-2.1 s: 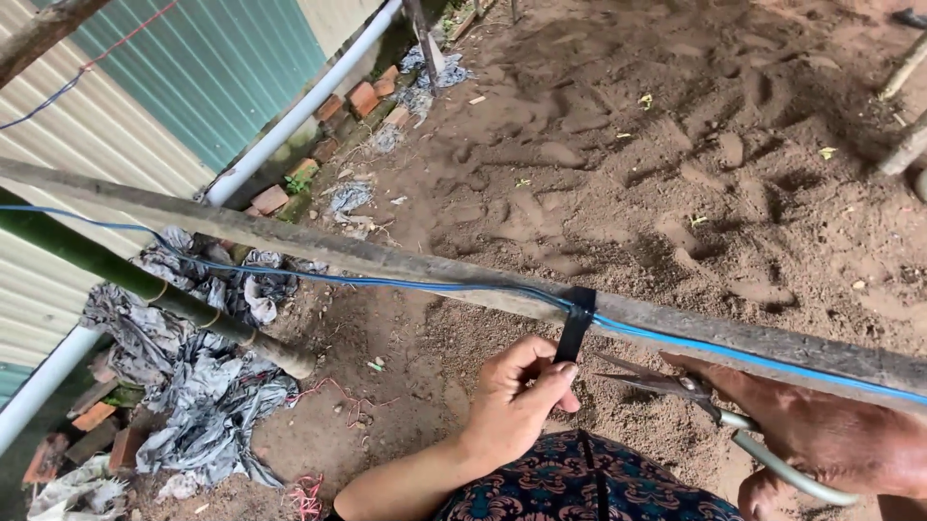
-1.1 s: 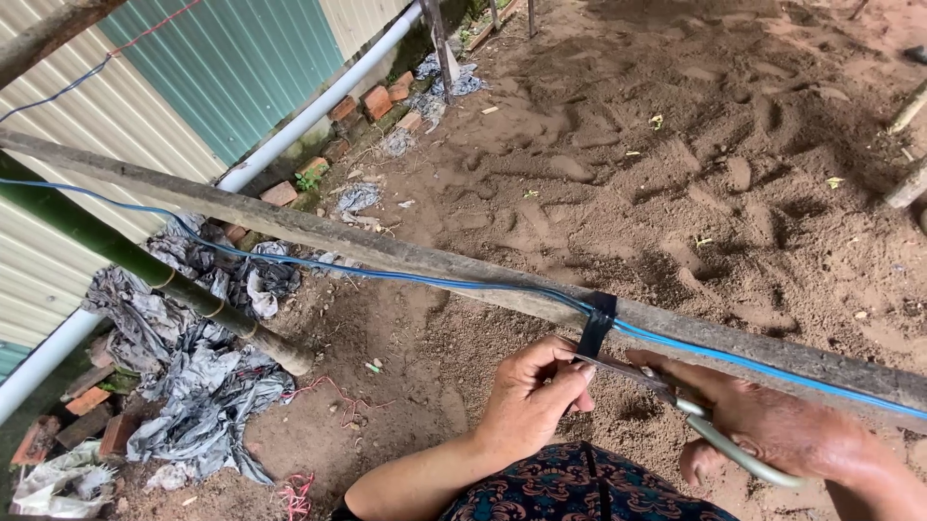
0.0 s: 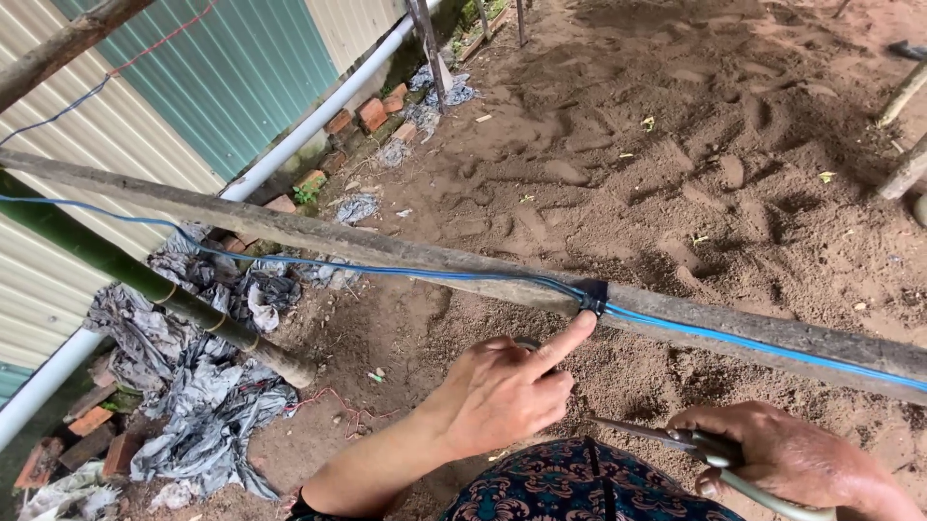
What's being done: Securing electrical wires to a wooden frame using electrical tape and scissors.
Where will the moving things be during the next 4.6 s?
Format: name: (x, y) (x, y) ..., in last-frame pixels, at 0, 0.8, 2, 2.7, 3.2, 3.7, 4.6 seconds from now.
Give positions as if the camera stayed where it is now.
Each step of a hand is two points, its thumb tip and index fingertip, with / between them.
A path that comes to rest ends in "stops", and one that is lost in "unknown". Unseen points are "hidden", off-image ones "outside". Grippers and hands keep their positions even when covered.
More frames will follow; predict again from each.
metal scissors with pale green handles: (710, 452) (638, 377) (601, 398) (499, 311) (428, 291) (440, 278) (278, 267)
roll of black electrical tape: (527, 347) (541, 395) (578, 419) (426, 337) (355, 311) (338, 307) (197, 299)
left hand: (563, 386)/(536, 395) (562, 404)/(564, 399) (594, 427)/(594, 425) (432, 341)/(448, 311) (363, 311)/(378, 308) (339, 301)/(356, 289) (192, 297)/(219, 273)
right hand: (688, 479)/(670, 447) (625, 406)/(618, 379) (593, 409)/(592, 386) (485, 320)/(484, 308) (411, 302)/(412, 308) (442, 270)/(433, 277) (266, 272)/(272, 257)

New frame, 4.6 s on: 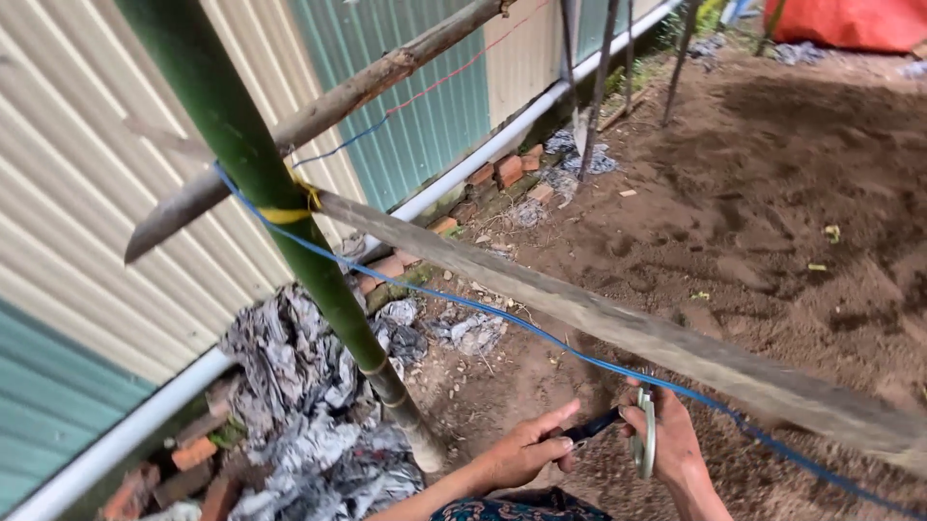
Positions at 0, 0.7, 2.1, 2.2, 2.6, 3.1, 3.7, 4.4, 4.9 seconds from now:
metal scissors with pale green handles: (645, 405) (588, 387) (327, 282) (300, 244) (306, 210) (289, 221) (272, 238) (309, 216) (356, 204)
roll of black electrical tape: (561, 441) (501, 426) (199, 361) (196, 364) (184, 373) (171, 370) (197, 374) (219, 374) (253, 295)
blue electrical wire: (558, 344) (558, 344) (558, 344) (459, 256) (461, 229) (451, 233) (515, 276) (503, 241) (448, 227)
left hand: (569, 445)/(580, 403) (506, 421)/(520, 411) (190, 349)/(204, 355) (187, 353)/(198, 356) (174, 364)/(185, 377) (164, 360)/(177, 365) (189, 358)/(206, 366) (212, 355)/(228, 367) (250, 292)/(260, 296)
right hand: (625, 409)/(627, 385) (568, 391)/(576, 372) (295, 296)/(336, 262) (284, 262)/(305, 233) (304, 211)/(306, 191) (289, 220)/(296, 205) (280, 234)/(276, 227) (320, 227)/(305, 198) (356, 226)/(366, 208)

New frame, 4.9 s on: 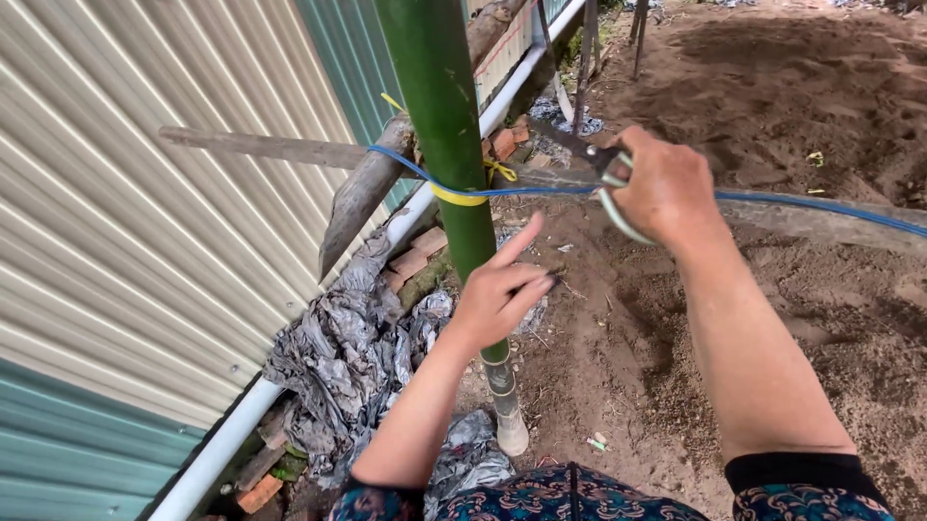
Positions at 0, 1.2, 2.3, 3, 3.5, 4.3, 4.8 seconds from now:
metal scissors with pale green handles: (603, 162) (706, 154) (691, 152) (702, 139) (657, 194) (700, 255) (744, 232)
roll of black electrical tape: (545, 282) (433, 215) (441, 224) (608, 196) (602, 239) (645, 278) (652, 316)
blue electrical wire: (587, 191) (639, 173) (647, 170) (686, 169) (693, 197) stops
left hand: (544, 279)/(552, 282) (404, 187)/(419, 182) (410, 195)/(427, 184) (607, 192)/(617, 200) (582, 206)/(596, 219) (642, 311)/(651, 307) (647, 284)/(665, 304)
right hand: (604, 187)/(617, 165) (681, 180)/(714, 142) (680, 173)/(701, 148) (683, 169)/(680, 136) (638, 214)/(615, 179) (667, 268)/(658, 236) (724, 255)/(729, 213)

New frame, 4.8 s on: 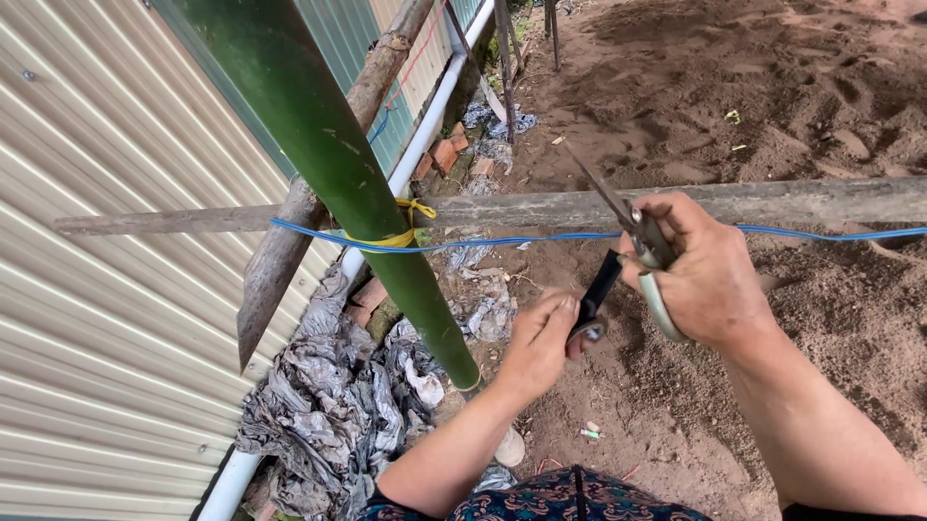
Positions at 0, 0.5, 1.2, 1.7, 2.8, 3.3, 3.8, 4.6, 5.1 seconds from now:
metal scissors with pale green handles: (645, 243) (638, 260) (600, 199) (593, 178) (578, 187) (569, 162) (556, 119) (559, 188) (569, 191)
roll of black electrical tape: (584, 334) (581, 322) (575, 306) (573, 294) (551, 271) (549, 263) (548, 255) (570, 266) (572, 262)
blue electrical wire: (587, 236) (587, 236) (562, 214) (562, 209) (557, 207) (545, 199) (547, 194) (574, 201) (574, 201)
left hand: (572, 304)/(594, 319) (577, 303)/(587, 287) (575, 291)/(569, 270) (575, 306)/(560, 257) (548, 281)/(537, 206) (539, 270)/(530, 192) (568, 258)/(528, 184) (577, 274)/(558, 257) (578, 269)/(563, 248)
right hand: (632, 268)/(627, 227) (620, 264)/(622, 224) (588, 221)/(589, 192) (585, 198)/(593, 171) (579, 214)/(580, 167) (571, 181)/(573, 151) (568, 143)/(562, 109) (569, 202)/(560, 192) (580, 204)/(575, 193)

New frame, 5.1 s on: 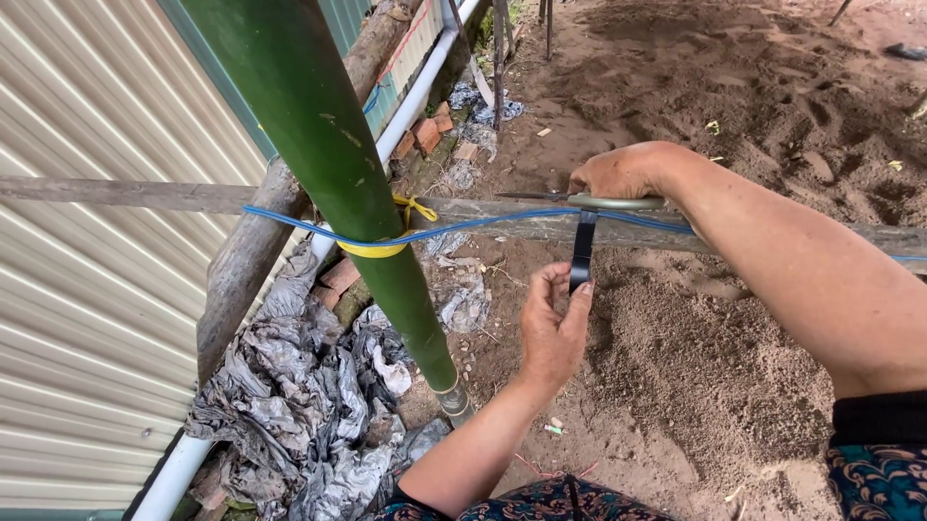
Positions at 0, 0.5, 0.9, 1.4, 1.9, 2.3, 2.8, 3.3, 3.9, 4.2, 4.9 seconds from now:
metal scissors with pale green handles: (577, 200) (608, 142) (677, 135) (730, 325) (747, 349) (788, 318) (577, 149) (610, 114) (646, 160) (616, 269) (712, 387)
roll of black electrical tape: (579, 281) (586, 268) (580, 273) (575, 279) (577, 228) (578, 188) (576, 190) (588, 178) (610, 196) (584, 251) (575, 307)
left hand: (586, 290)/(571, 265) (590, 282)/(574, 249) (582, 282)/(582, 246) (581, 284)/(580, 253) (582, 244)/(560, 250) (574, 204)/(569, 179) (574, 207)/(567, 189) (570, 272)/(566, 259) (551, 237)/(538, 181) (581, 270)/(561, 209) (579, 317)/(553, 260)
right hand: (588, 216)/(582, 202) (613, 161)/(599, 153) (659, 171)/(651, 144) (690, 341)/(700, 301) (699, 357)/(726, 321) (733, 324)/(754, 286) (577, 155)/(593, 150) (584, 151)/(605, 116) (612, 203)/(630, 164) (601, 291)/(618, 254) (718, 366)/(664, 347)

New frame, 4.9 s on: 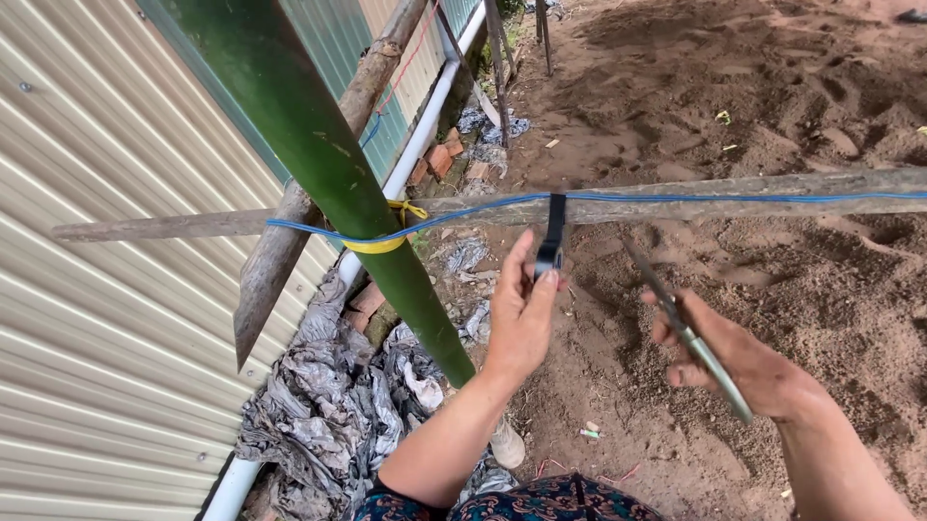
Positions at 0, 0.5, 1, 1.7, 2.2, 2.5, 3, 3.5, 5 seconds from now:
metal scissors with pale green handles: (684, 330) (662, 286) (632, 263) (545, 170) (549, 200) (621, 373) (565, 420) stops
roll of black electrical tape: (547, 269) (554, 288) (542, 286) (527, 404) (518, 423) (513, 444) (533, 441) (537, 435) (534, 449)
left hand: (550, 276)/(526, 232) (548, 265)/(552, 252) (555, 276)/(562, 278) (535, 399)/(542, 403) (523, 414)/(530, 420) (520, 430)/(526, 436) (543, 440)/(546, 450) (544, 436)/(545, 449) (539, 440)/(545, 442)
right hand: (683, 308)/(640, 303) (662, 319)/(634, 283) (626, 291)/(612, 257) (538, 216)/(564, 167) (560, 214)/(566, 176) (592, 356)/(589, 347) (544, 432)/(547, 407) (565, 430)/(566, 408) (557, 430)/(561, 405)

